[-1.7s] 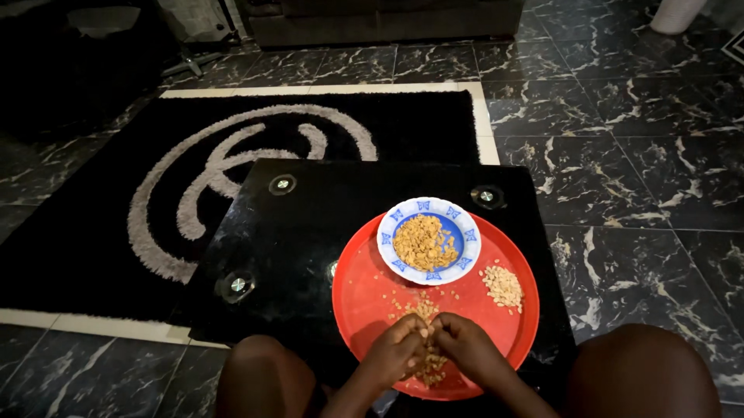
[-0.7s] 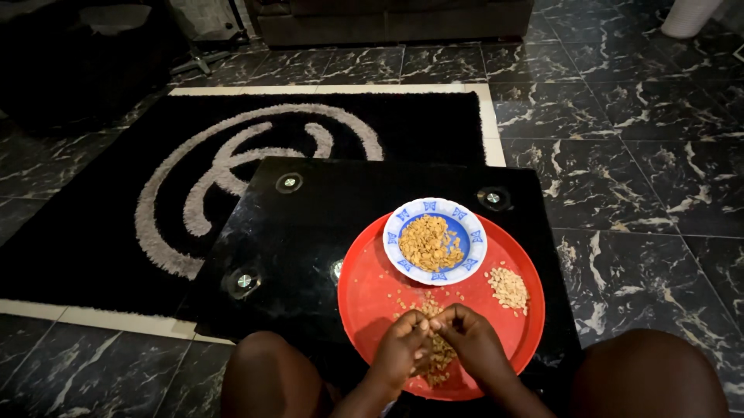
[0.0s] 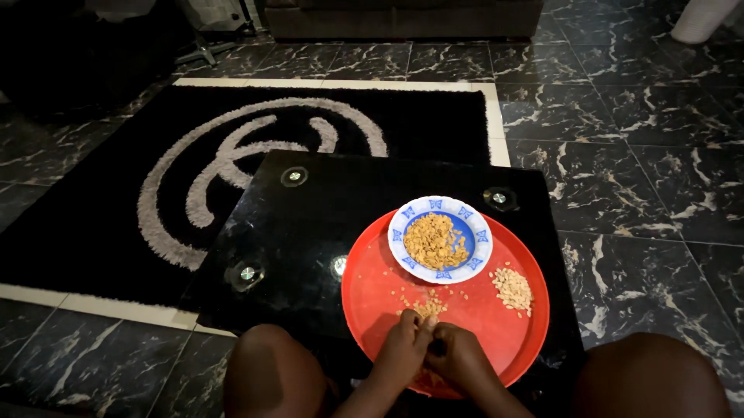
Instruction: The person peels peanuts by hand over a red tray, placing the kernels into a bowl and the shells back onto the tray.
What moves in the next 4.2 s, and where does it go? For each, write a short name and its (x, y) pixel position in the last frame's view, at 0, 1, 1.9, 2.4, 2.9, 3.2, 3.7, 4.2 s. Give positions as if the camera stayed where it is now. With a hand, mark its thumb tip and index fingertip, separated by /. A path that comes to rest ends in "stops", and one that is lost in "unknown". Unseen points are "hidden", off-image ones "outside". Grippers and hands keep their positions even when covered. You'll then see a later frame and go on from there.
left hand: (432, 322)/(418, 328) (439, 329)/(434, 335) (429, 320)/(435, 328) (428, 321)/(420, 332) (435, 326)/(430, 331) (439, 329)/(438, 334) (429, 317)/(430, 324) (423, 316)/(425, 327)
right hand: (423, 356)/(427, 342) (443, 326)/(440, 336) (442, 321)/(438, 320) (424, 351)/(425, 342) (441, 330)/(438, 331) (445, 325)/(440, 335) (452, 318)/(450, 332) (450, 315)/(443, 317)

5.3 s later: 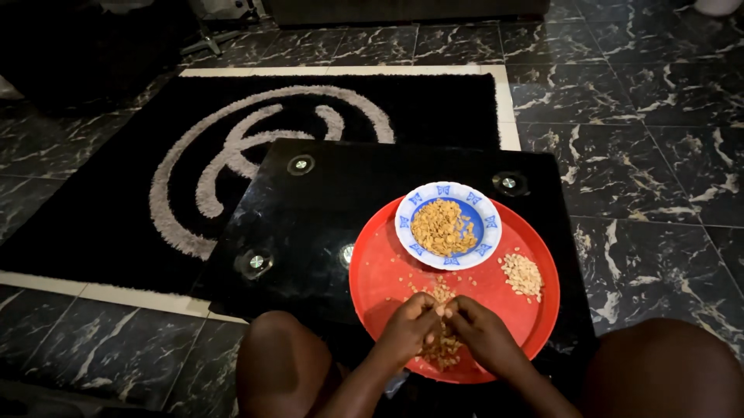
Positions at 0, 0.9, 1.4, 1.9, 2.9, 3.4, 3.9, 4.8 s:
left hand: (439, 305)/(440, 315) (435, 307)/(439, 310) (440, 304)/(434, 310) (439, 306)/(442, 303) (437, 300)/(434, 300) (442, 302)/(441, 316) (445, 313)/(442, 313) (436, 304)/(433, 302)
right hand: (447, 312)/(445, 319) (446, 313)/(445, 306) (462, 303)/(456, 302) (455, 304)/(450, 305) (436, 331)/(432, 324) (448, 313)/(451, 316) (450, 315)/(449, 309) (461, 303)/(459, 316)

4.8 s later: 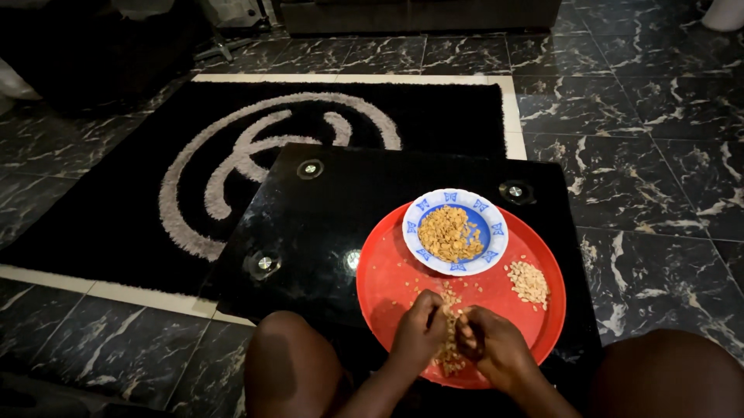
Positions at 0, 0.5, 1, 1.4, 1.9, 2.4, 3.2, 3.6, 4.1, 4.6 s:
left hand: (444, 311)/(441, 309) (450, 313)/(447, 315) (426, 292)/(433, 292) (432, 302)/(446, 316) (447, 312)/(449, 319) (455, 325)/(453, 327) (444, 308)/(449, 317) (445, 313)/(451, 323) (440, 309)/(447, 319) (448, 312)/(438, 321)
right hand: (469, 311)/(467, 324) (469, 312)/(466, 323) (463, 315)/(453, 317) (443, 342)/(444, 338) (460, 316)/(460, 323) (463, 322)/(459, 332) (458, 320)/(454, 313) (458, 324)/(456, 315) (469, 309)/(460, 310) (436, 354)/(441, 346)

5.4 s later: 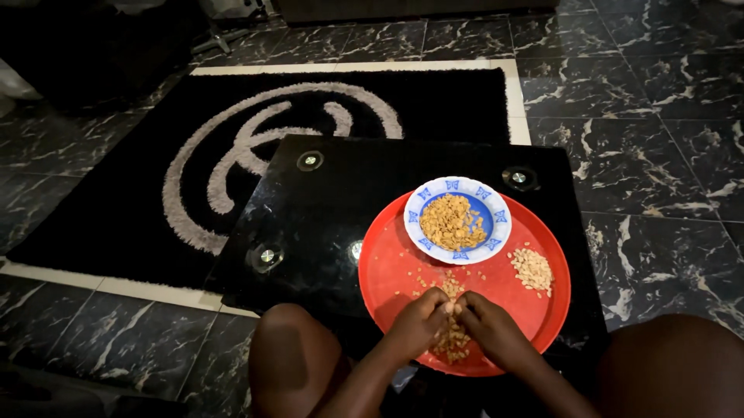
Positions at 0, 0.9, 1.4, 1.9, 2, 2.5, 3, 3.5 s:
left hand: (451, 308)/(449, 313) (443, 300)/(453, 305) (441, 300)/(433, 308) (450, 303)/(436, 298) (446, 300)/(436, 302) (448, 301)/(448, 306) (452, 319)/(445, 316) (442, 299)/(443, 305)
right hand: (459, 311)/(459, 316) (457, 304)/(452, 301) (470, 297)/(461, 300) (434, 342)/(435, 326) (434, 334)/(438, 320) (463, 301)/(456, 302) (461, 310)/(458, 320) (459, 303)/(455, 296)

